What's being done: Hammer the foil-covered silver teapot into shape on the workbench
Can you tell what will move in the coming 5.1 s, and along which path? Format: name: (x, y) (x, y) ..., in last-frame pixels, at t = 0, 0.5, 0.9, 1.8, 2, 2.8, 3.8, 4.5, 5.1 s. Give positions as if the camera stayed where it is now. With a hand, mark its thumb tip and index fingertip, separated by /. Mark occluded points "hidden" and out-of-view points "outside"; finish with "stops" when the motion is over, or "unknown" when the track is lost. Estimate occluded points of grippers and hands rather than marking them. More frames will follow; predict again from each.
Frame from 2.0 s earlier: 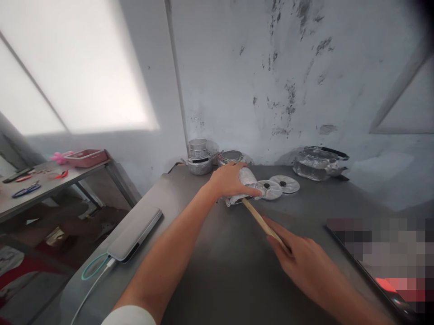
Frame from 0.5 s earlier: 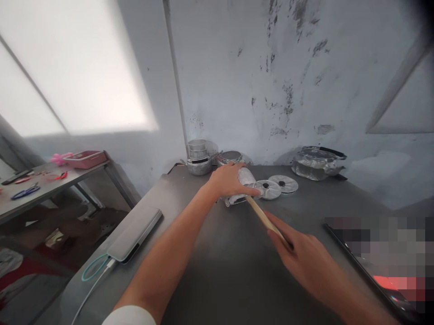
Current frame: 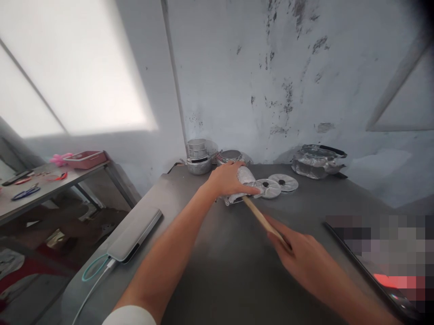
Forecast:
wooden-handled tool: (264, 222) (264, 222) (266, 222) (266, 222) (262, 224) (259, 224) (269, 215) (268, 221) (267, 232)
foil-covered silver teapot: (239, 185) (238, 185) (239, 186) (239, 185) (239, 186) (238, 186) (236, 184) (236, 191) (239, 194)
left hand: (261, 192)/(245, 163) (261, 193)/(245, 163) (262, 193)/(245, 163) (262, 193)/(245, 163) (263, 193)/(246, 163) (260, 191)/(245, 163) (255, 188)/(244, 162) (261, 205)/(248, 168) (266, 204)/(253, 172)
right hand: (271, 231)/(262, 215) (271, 231)/(262, 216) (271, 231)/(261, 215) (270, 231)/(262, 215) (271, 233)/(259, 218) (269, 237)/(259, 220) (273, 227)/(272, 221) (275, 231)/(274, 232) (274, 245)/(266, 225)

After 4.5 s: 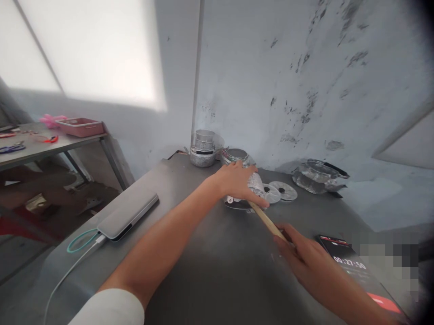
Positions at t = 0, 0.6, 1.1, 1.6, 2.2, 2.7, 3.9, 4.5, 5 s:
wooden-handled tool: (270, 225) (266, 235) (270, 235) (264, 237) (263, 237) (264, 236) (263, 237) (265, 235) (267, 235)
right hand: (277, 236)/(272, 236) (273, 248)/(266, 228) (274, 250)/(266, 226) (272, 251)/(263, 227) (269, 249)/(260, 226) (272, 248)/(262, 224) stops

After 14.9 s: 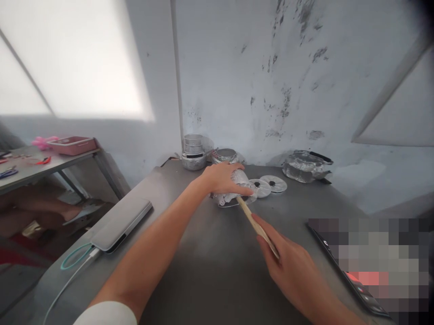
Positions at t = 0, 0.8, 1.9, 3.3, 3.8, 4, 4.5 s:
right hand: (262, 239)/(252, 218) (263, 242)/(252, 220) (264, 246)/(257, 242) (251, 231)/(249, 215) (252, 234)/(247, 214) (255, 235)/(250, 215) (254, 236)/(245, 214)

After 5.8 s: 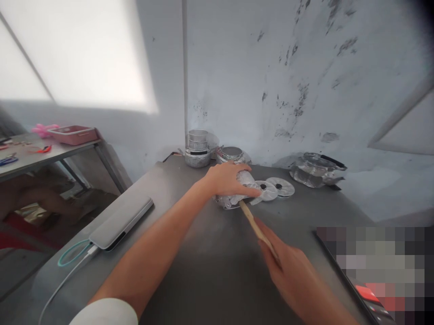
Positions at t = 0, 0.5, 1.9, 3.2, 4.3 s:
right hand: (262, 238)/(254, 218) (263, 239)/(252, 220) (264, 240)/(252, 217) (265, 242)/(252, 219) (260, 237)/(262, 259)

